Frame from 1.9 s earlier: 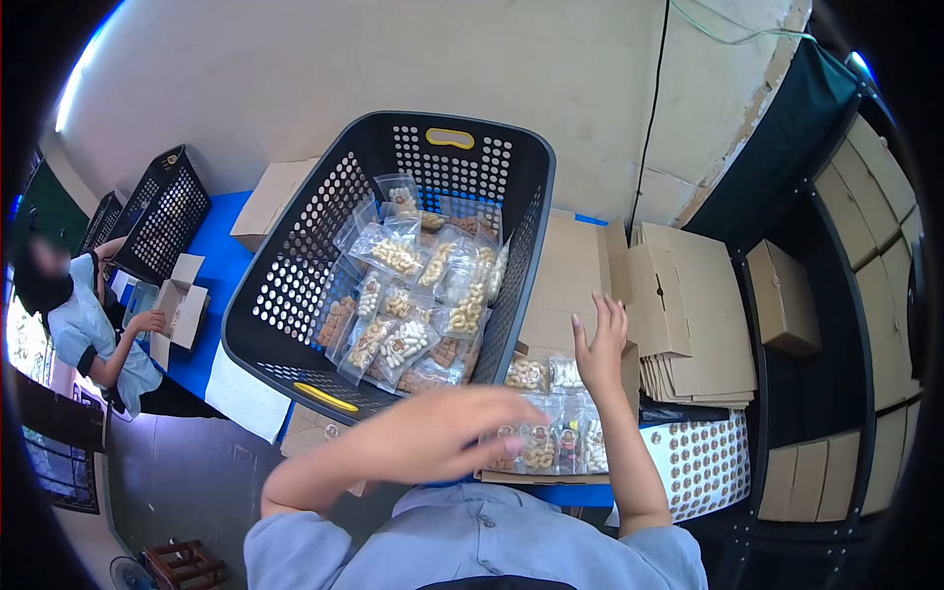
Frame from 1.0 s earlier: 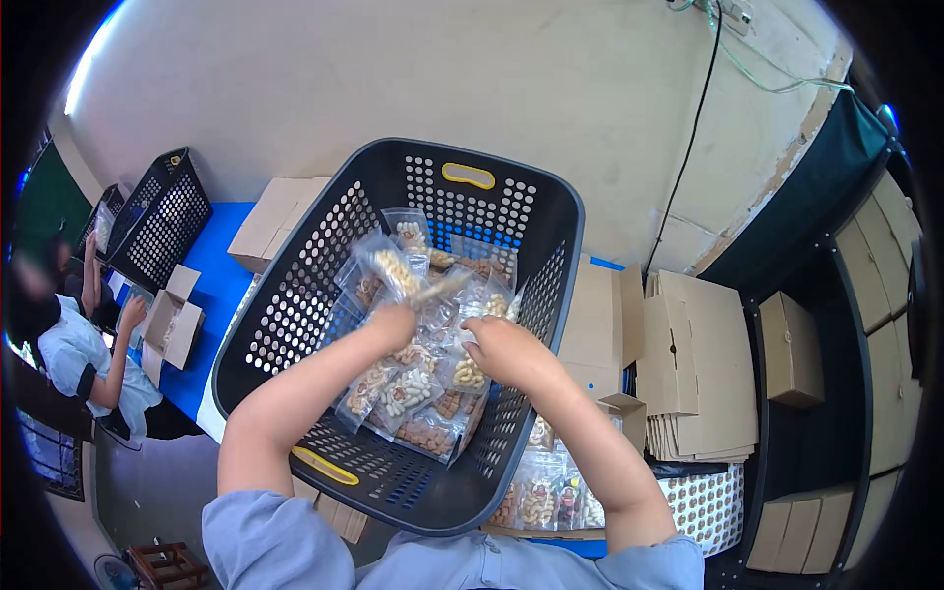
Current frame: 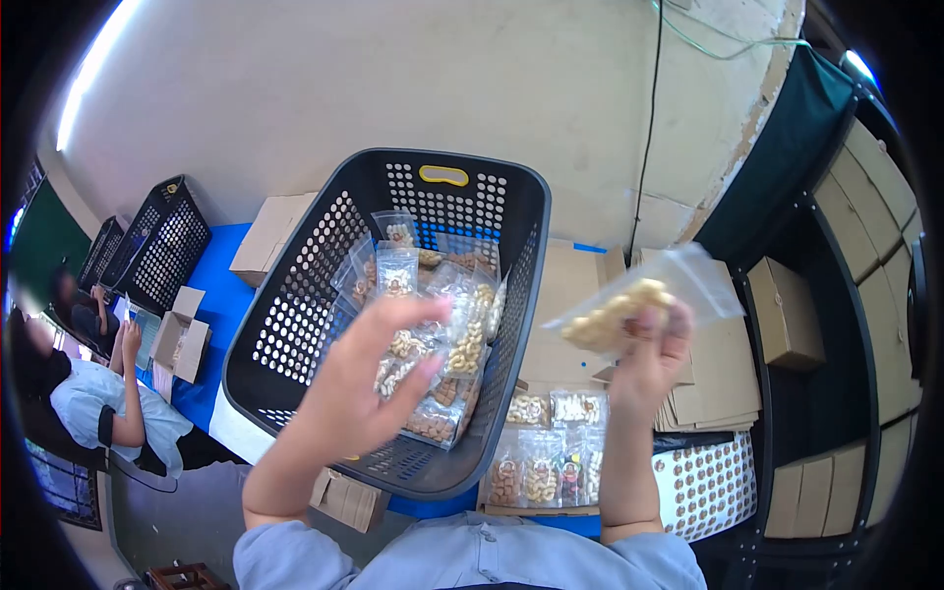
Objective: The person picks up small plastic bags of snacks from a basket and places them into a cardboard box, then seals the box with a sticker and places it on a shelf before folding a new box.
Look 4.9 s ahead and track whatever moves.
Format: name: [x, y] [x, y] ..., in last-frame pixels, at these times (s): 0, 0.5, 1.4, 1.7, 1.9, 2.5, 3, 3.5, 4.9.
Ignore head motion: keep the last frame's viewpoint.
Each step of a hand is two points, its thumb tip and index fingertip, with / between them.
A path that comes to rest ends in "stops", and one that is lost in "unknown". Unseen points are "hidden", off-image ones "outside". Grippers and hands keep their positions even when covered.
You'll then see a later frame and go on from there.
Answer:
clear bag of pale cashews: [631, 307] [593, 468] [547, 491] [547, 489] [551, 495] [541, 520] [556, 487] [571, 466] [560, 465]
left hand: [434, 363]/[446, 309] [563, 504]/[552, 445] [545, 518]/[543, 482] [543, 494]/[541, 470] [551, 508]/[552, 471] [548, 478]/[552, 476] [560, 485]/[567, 460] [544, 478]/[556, 436] [564, 481]/[561, 459]
right hand: [649, 316]/[660, 301] [581, 481]/[589, 465] [553, 490]/[553, 480] [555, 491]/[557, 475] [570, 483]/[574, 466] [587, 488]/[566, 481] [570, 468]/[601, 434] [609, 454]/[596, 438] [569, 456]/[567, 445]

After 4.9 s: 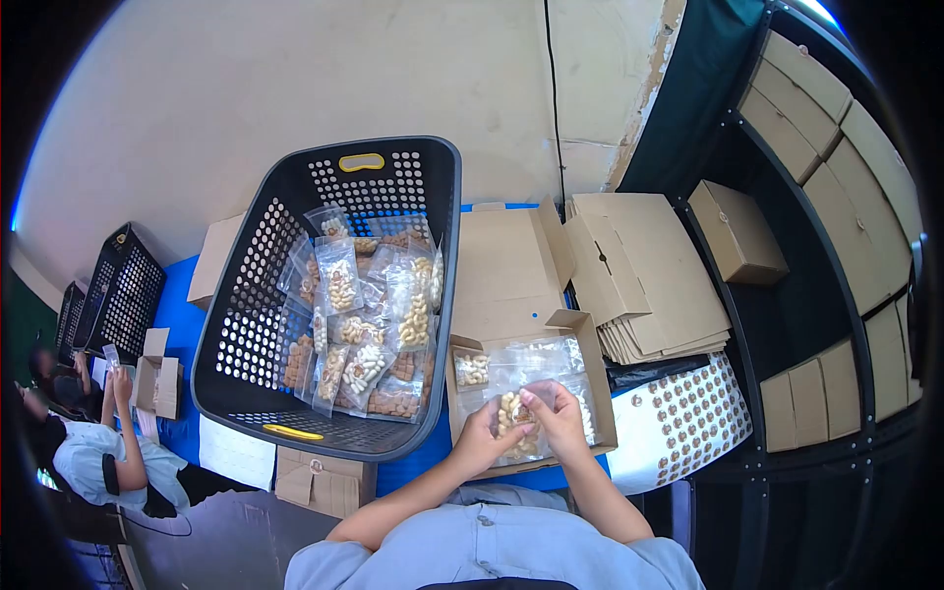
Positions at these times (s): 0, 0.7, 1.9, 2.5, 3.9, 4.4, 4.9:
clear bag of pale cashews: [518, 409] [523, 431] [480, 395] [476, 413] [518, 390] [534, 363] [525, 364]
left hand: [525, 423]/[519, 402] [490, 399]/[499, 394] [490, 403]/[466, 375] [482, 421]/[469, 404] [504, 410]/[491, 377] [493, 404]/[489, 374] [526, 480]/[551, 456]
right hand: [524, 396]/[521, 387] [545, 390]/[537, 394] [510, 372]/[500, 371] [532, 366]/[536, 338] [543, 355]/[540, 359] [554, 366]/[560, 340] [517, 333]/[524, 304]

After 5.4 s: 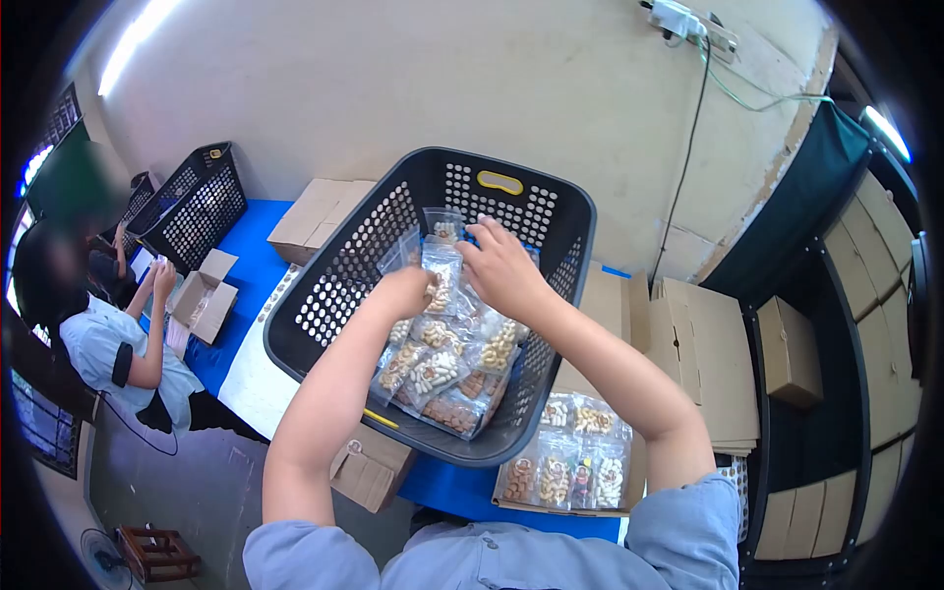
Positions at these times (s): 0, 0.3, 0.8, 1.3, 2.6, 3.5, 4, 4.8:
clear bag of brown nuts: [474, 385] [474, 385] [478, 392] [441, 336] [608, 483] [586, 483] [590, 486] [603, 480]
left hand: [430, 297]/[434, 286] [417, 295]/[412, 281] [409, 300]/[403, 295] [414, 272]/[403, 281] [605, 468]/[606, 457] [589, 488]/[594, 461] [587, 494]/[595, 463] [574, 449]/[582, 433]
right hand: [471, 266]/[464, 245] [459, 280]/[460, 279] [489, 417]/[479, 410] [441, 329]/[436, 326] [622, 472]/[613, 457] [600, 466]/[598, 455] [601, 464]/[598, 450] [639, 459]/[614, 452]

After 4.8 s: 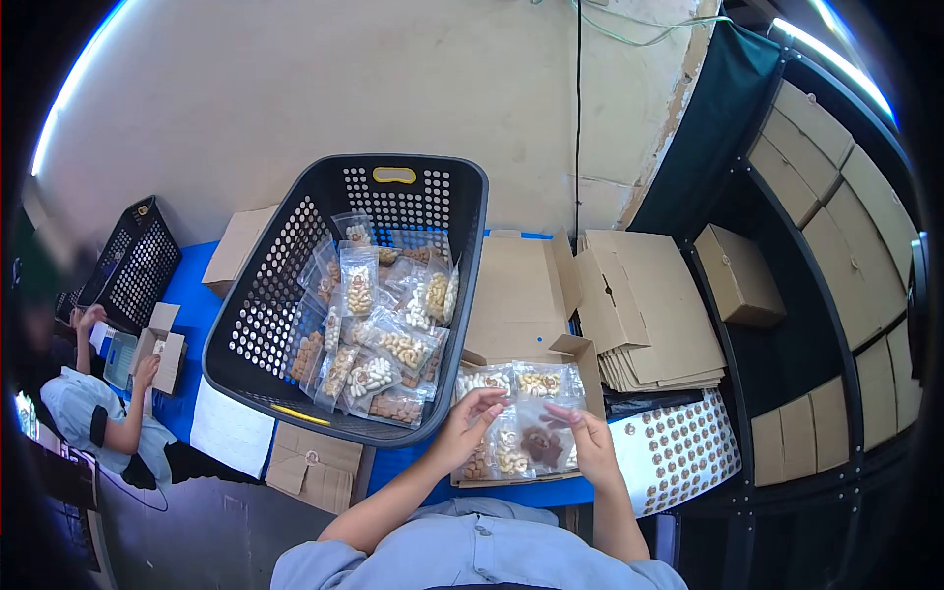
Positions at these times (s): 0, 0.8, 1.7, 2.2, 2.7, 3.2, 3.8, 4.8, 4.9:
clear bag of brown nuts: [540, 440] [512, 448] [530, 447] [539, 407] [521, 409] [524, 418] stops
black perforated basket with yellow handles: [356, 298] [356, 298] [356, 298] [356, 298] [356, 298] [356, 298] [376, 294] [347, 274] [347, 274]
left hand: [502, 414]/[510, 397] [514, 431]/[521, 417] [522, 427]/[531, 422] [510, 427]/[508, 410] [494, 414]/[481, 386] [489, 400]/[473, 361] [492, 349]/[481, 316] [485, 349]/[487, 328] [481, 356]/[479, 338]
right hand: [572, 411]/[546, 409] [527, 424]/[522, 422] [529, 427]/[540, 409] [589, 390]/[580, 382] [559, 420]/[573, 404] [597, 343]/[594, 336] [572, 348]/[572, 346] [586, 324]/[593, 325] [581, 314]/[588, 315]

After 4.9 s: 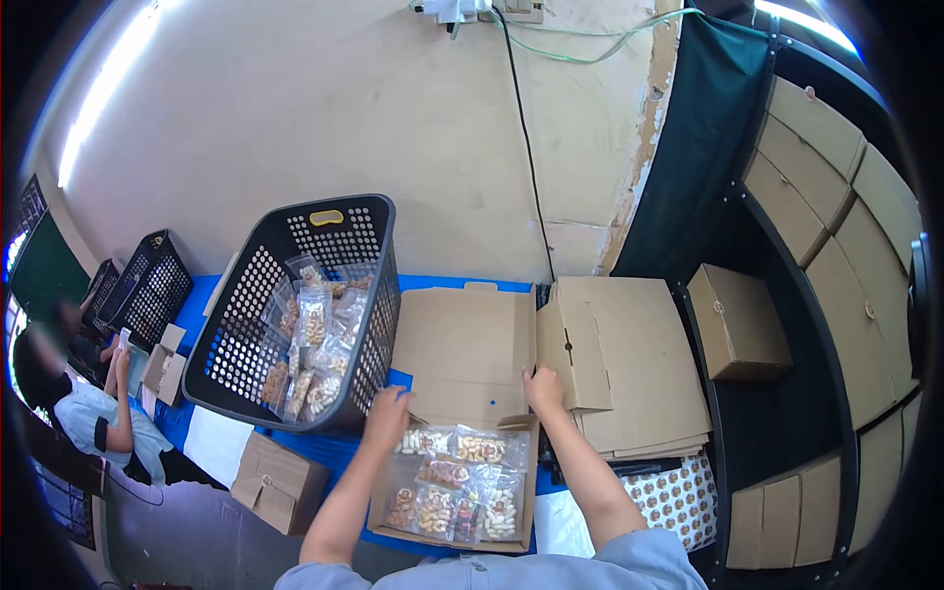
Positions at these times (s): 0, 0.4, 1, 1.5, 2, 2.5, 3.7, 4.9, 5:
cardboard box with hinged lid: [462, 425] [460, 419] [463, 435] [466, 445] [475, 446] [474, 447] [454, 472] [458, 453] [457, 457]
left hand: [408, 409]/[408, 391] [411, 422]/[406, 407] [410, 400]/[402, 393] [418, 403]/[410, 389] [423, 408]/[412, 392] [409, 418]/[400, 412] [361, 430]/[370, 416] [371, 401]/[377, 389] [369, 414]/[374, 400]
right hand: [528, 372]/[539, 372] [547, 360]/[548, 364] [568, 452]/[571, 451] [570, 465]/[576, 460] [574, 471]/[580, 466] [567, 472]/[575, 461] [532, 444]/[530, 427] [524, 424]/[537, 398] [524, 419]/[536, 399]

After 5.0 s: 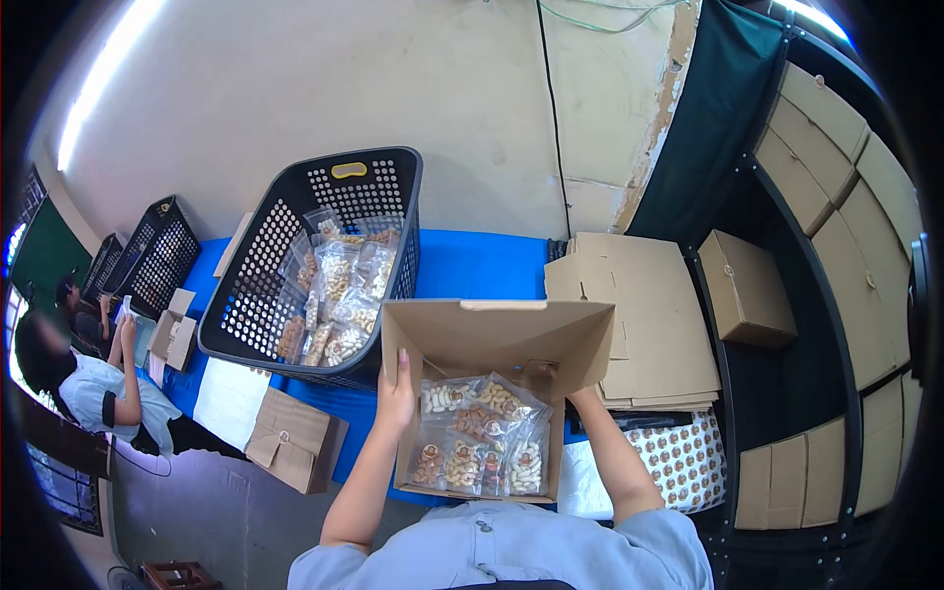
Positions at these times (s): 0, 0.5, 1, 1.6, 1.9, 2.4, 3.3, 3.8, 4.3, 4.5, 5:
cardboard box with hinged lid: [485, 400] [485, 418] [483, 430] [480, 399] [479, 398] [478, 395] [478, 393] [484, 392] stops
left hand: [403, 352]/[404, 341] [408, 421]/[402, 405] [409, 458]/[399, 432] [417, 423]/[407, 405] [409, 423]/[406, 409] [403, 420]/[406, 408] [424, 426]/[410, 407] [421, 425]/[403, 401] [460, 426]/[459, 401] stops
right hand: [545, 367]/[557, 347] [564, 367]/[558, 367] [555, 413]/[561, 405] [530, 389]/[546, 370] [484, 473]/[471, 427] [484, 470]/[474, 425] [479, 458]/[473, 427] [596, 458]/[599, 447] [600, 504]/[612, 486] [591, 487]/[605, 469] [596, 461]/[611, 444]

